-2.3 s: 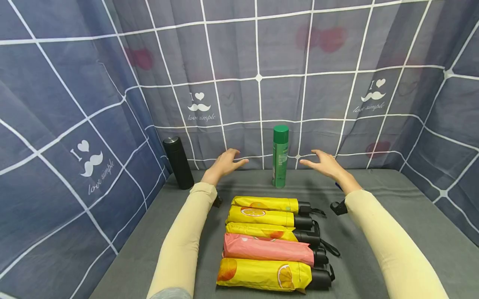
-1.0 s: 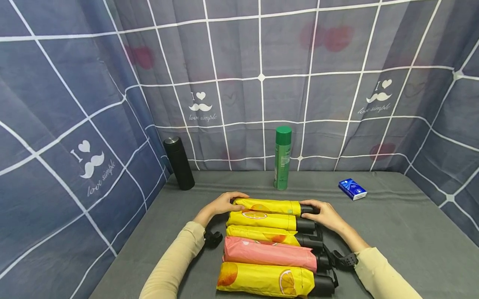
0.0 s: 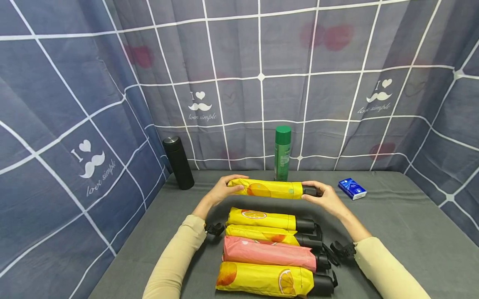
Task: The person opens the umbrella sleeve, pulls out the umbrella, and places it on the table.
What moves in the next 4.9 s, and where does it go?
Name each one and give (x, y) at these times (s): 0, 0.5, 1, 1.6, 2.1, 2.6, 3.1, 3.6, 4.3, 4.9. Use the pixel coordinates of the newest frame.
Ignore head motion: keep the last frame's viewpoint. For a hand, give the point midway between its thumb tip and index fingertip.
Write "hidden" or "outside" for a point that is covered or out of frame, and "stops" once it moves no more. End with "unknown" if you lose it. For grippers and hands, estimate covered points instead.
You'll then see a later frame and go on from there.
yellow fruit-print umbrella sleeve: (266, 189) (269, 190) (261, 192) (253, 192) (245, 192) (240, 195) (236, 200) stops
black and yellow folded umbrella: (309, 191) (318, 191) (313, 194) (317, 195) (322, 199) (324, 203) (325, 206) (323, 206) stops
left hand: (244, 184) (239, 184) (229, 185) (222, 185) (215, 186) (211, 189) (208, 193) (210, 194) (207, 193) (224, 199)
right hand: (302, 192) (311, 191) (322, 193) (335, 195) (351, 200) (358, 204) (355, 207) (351, 210) (351, 212) (332, 207)

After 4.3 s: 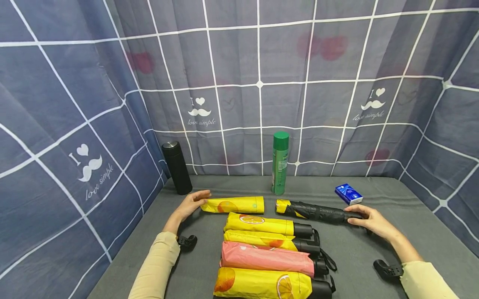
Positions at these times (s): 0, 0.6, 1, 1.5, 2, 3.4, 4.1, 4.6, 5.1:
yellow orange-slice umbrella sleeve: (259, 223) (259, 223) (259, 223) (259, 223) (260, 224) (257, 201) (242, 202) (231, 204) (230, 211)
black and yellow folded umbrella: (302, 230) (302, 230) (302, 230) (302, 230) (303, 228) (314, 203) (317, 205) (320, 210) (324, 215)
left hand: (205, 198) (222, 204) (232, 217) (236, 223) (240, 225) (228, 199) (213, 200) (204, 202) (206, 206)
right hand: (348, 216) (329, 211) (305, 220) (300, 226) (296, 230) (318, 204) (337, 208) (351, 212) (354, 221)

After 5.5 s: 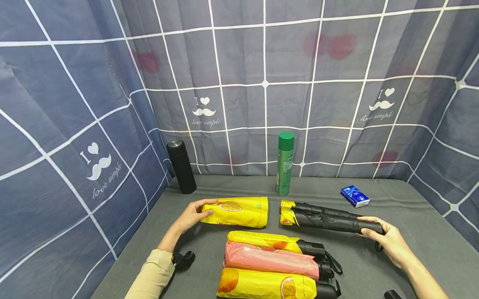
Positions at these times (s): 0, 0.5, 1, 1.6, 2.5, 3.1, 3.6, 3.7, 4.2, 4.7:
yellow orange-slice umbrella sleeve: (234, 213) (234, 216) (233, 220) (208, 218) stops
yellow fruit-print umbrella sleeve: (264, 241) (264, 241) (264, 241) (264, 241) (265, 241) (263, 232) (267, 222) (268, 220) (269, 220) (272, 218)
black and yellow folded umbrella: (311, 248) (311, 248) (311, 248) (311, 248) (311, 249) (307, 242) (316, 227) (318, 225) (322, 225) (328, 222)
left hand: (212, 209) (212, 210) (211, 209) (232, 223) (247, 243) (246, 227) (247, 220) stops
right hand: (361, 227) (356, 227) (355, 229) (353, 231) (358, 226) (347, 220) (321, 224) (318, 224) (314, 225) (323, 224)

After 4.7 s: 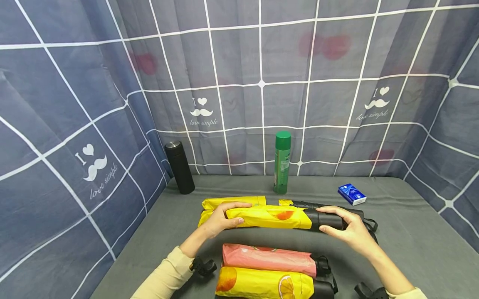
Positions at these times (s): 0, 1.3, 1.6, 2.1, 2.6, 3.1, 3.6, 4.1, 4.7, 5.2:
yellow fruit-print umbrella sleeve: (269, 217) (239, 221) (232, 220) (226, 221) (227, 226) (229, 229) stops
black and yellow folded umbrella: (325, 220) (324, 225) (325, 226) (327, 229) (327, 232) (327, 235) stops
left hand: (246, 216) (217, 218) (210, 217) (204, 219) (206, 222) (209, 226) (210, 228) (224, 231) (243, 261) (242, 261)
right hand: (320, 221) (349, 227) (356, 228) (358, 231) (356, 236) (354, 239) (354, 240) (353, 242) (354, 243) (364, 235)

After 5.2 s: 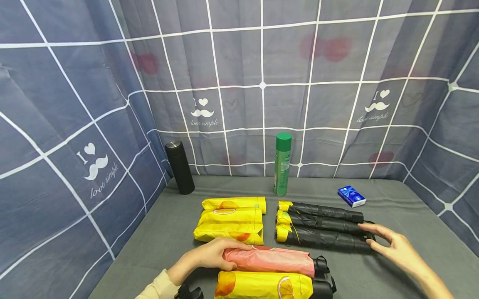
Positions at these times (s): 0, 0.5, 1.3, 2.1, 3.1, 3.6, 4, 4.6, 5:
pink umbrella sleeve: (269, 259) (265, 252) (270, 232) (261, 235) (236, 237) (231, 241) (229, 239) (232, 246) (232, 248)
black and pink folded umbrella: (320, 267) (317, 269) (331, 238) (331, 239) (335, 244) (335, 250) (334, 252) (335, 254) (335, 256)
left hand: (241, 262) (237, 250) (236, 234) (227, 234) (205, 235) stops
right hand: (364, 237) (348, 236) (318, 239) (326, 240) (368, 247) (371, 253) (370, 255) (366, 259) (366, 262)

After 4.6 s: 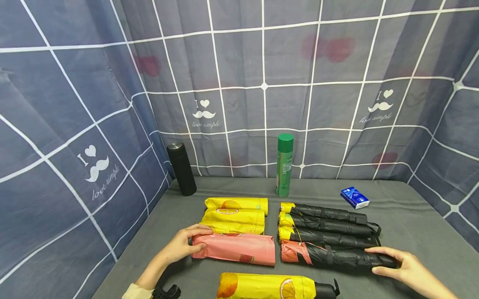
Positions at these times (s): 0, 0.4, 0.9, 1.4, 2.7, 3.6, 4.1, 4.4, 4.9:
yellow orange-slice umbrella sleeve: (266, 287) (266, 287) (266, 287) (266, 286) (271, 272) (275, 269) (272, 266) (271, 266) (251, 265)
black and yellow folded umbrella: (326, 291) (326, 291) (326, 291) (325, 291) (335, 277) (346, 278) (353, 273) (354, 274) (350, 276)
left hand: (206, 242) (207, 240) (231, 273) (236, 290) (239, 272) (235, 267) (225, 259) (221, 260) (203, 260)
right hand: (371, 262) (370, 265) (369, 265) (374, 260) (344, 273) (335, 277) (353, 272) (359, 273) (377, 277)

